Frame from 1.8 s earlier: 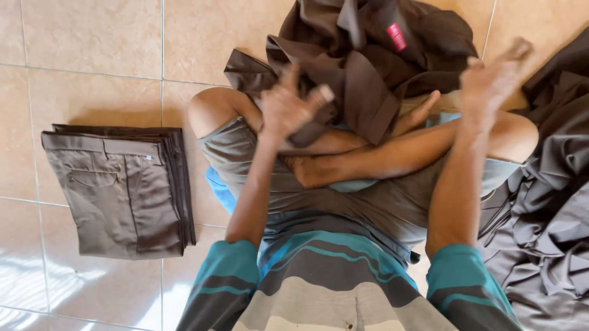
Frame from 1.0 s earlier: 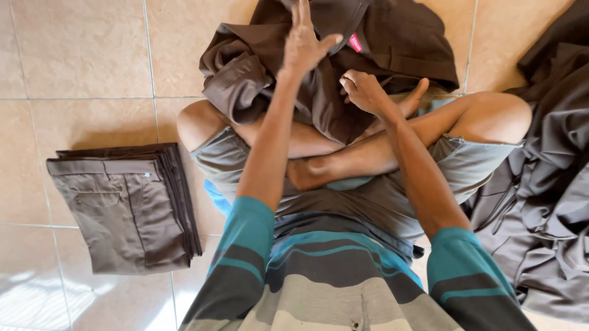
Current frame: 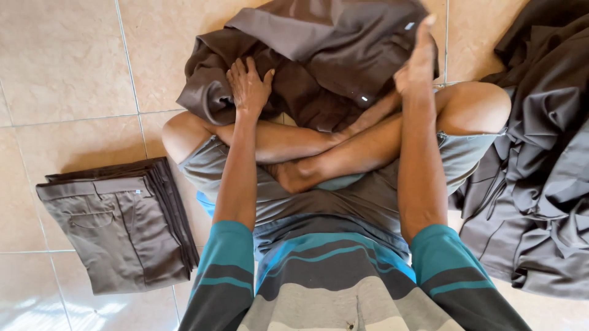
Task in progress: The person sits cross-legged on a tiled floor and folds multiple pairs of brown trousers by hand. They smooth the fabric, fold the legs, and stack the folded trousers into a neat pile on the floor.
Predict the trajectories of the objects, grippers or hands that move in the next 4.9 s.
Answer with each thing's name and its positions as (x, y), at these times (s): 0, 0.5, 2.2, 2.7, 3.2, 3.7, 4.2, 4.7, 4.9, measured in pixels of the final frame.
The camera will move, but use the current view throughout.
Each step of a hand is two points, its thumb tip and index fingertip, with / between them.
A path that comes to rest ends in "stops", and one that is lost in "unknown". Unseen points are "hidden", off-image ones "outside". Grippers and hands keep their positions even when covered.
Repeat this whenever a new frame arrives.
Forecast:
brown trousers: (313, 60) (303, 58) (292, 67) (303, 51) (329, 43) (319, 41) (310, 44) (321, 43) (314, 41)
left hand: (271, 71)/(249, 59) (271, 73)/(250, 59) (188, 37)/(196, 37) (408, 50)/(408, 37) unknown
right hand: (432, 14)/(407, 17) (378, 39)/(391, 19) (327, 129)/(352, 125) (411, 67)/(405, 41) (390, 62)/(390, 58) (395, 60)/(401, 39) (394, 57)/(399, 49) (342, 82)/(350, 76) (276, 121)/(280, 129)

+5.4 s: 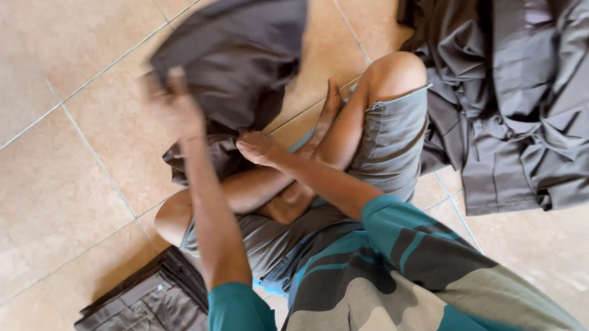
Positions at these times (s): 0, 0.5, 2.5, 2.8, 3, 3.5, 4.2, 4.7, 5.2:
brown trousers: (235, 78) (250, 73) (239, 103) (245, 100) (234, 98) (244, 95) (241, 98) (240, 86) (144, 146)
left hand: (177, 72)/(158, 67) (189, 132)/(176, 144) (149, 167)/(151, 170) (147, 168)/(148, 171) (145, 168)/(147, 170) (144, 169)/(142, 172) (291, 93)/(267, 69) (127, 124)/(135, 130) unknown
right hand: (243, 144)/(247, 145) (261, 139)/(251, 125) (289, 90)/(282, 86) (307, 89)/(305, 85) (313, 64)/(304, 60) (320, 61)/(311, 62) (287, 65)/(283, 68) (287, 83)/(288, 76) outside

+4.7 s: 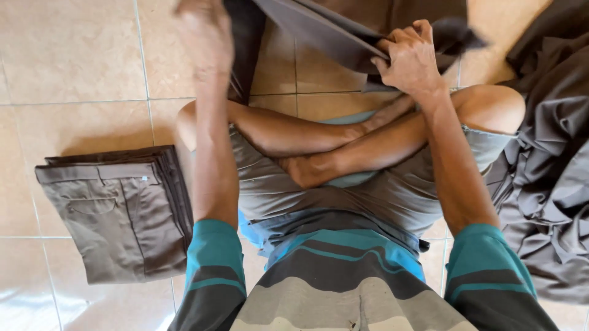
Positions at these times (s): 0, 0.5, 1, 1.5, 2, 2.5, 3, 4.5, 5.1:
brown trousers: (336, 32) (198, 35) (296, 38) (289, 32) (292, 28) (295, 30) (290, 33) stops
right hand: (374, 57)/(380, 50) outside (394, 55)/(402, 66) (416, 54)/(422, 54) (419, 40)/(426, 39) (407, 35)/(408, 18) (405, 53)/(417, 51) (419, 40)/(433, 44) (396, 48)/(406, 27)

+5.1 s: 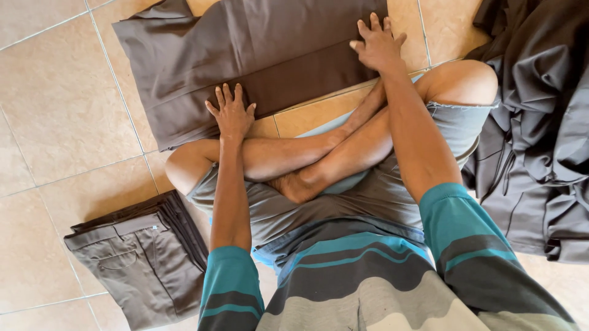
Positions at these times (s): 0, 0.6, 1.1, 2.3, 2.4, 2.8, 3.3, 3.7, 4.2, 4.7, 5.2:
brown trousers: (253, 60) (263, 60) (241, 67) (286, 51) (284, 50) (266, 57) (260, 60) (282, 60) (279, 56) (277, 62) (271, 54)
left hand: (253, 107)/(238, 86) (281, 111)/(276, 89) (296, 105)/(286, 86) (286, 105)/(281, 90) (280, 102)/(272, 88) (255, 85)/(259, 84) (260, 97)/(253, 94) (290, 106)/(292, 95) (219, 99)/(224, 99) (242, 108)/(220, 99) (314, 67)/(297, 67)
right hand: (357, 45)/(362, 21) (391, 24)/(399, 20) (292, 28)/(299, 27) (370, 38)/(390, 17) (378, 41)/(388, 21) (324, 47)/(316, 44) (358, 33)/(372, 33) (380, 22)/(405, 4) (303, 89)/(319, 56) (304, 94)/(319, 59) (327, 56)/(330, 53)

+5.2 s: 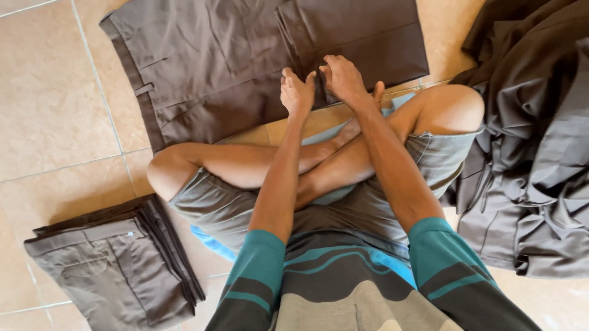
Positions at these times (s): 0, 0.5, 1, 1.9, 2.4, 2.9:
brown trousers: (267, 60) (262, 61) (260, 60) (272, 60) (301, 44) (236, 69)
left hand: (309, 76)/(292, 74) (281, 77)/(276, 76) (273, 80)/(269, 78) (273, 80)/(264, 78) (316, 74)/(311, 71) (299, 90)/(307, 82)
right hand: (323, 66)/(326, 63) (378, 34)/(382, 30) (395, 37)/(406, 35) (403, 29)/(412, 35) outside (185, 25)/(193, 26)

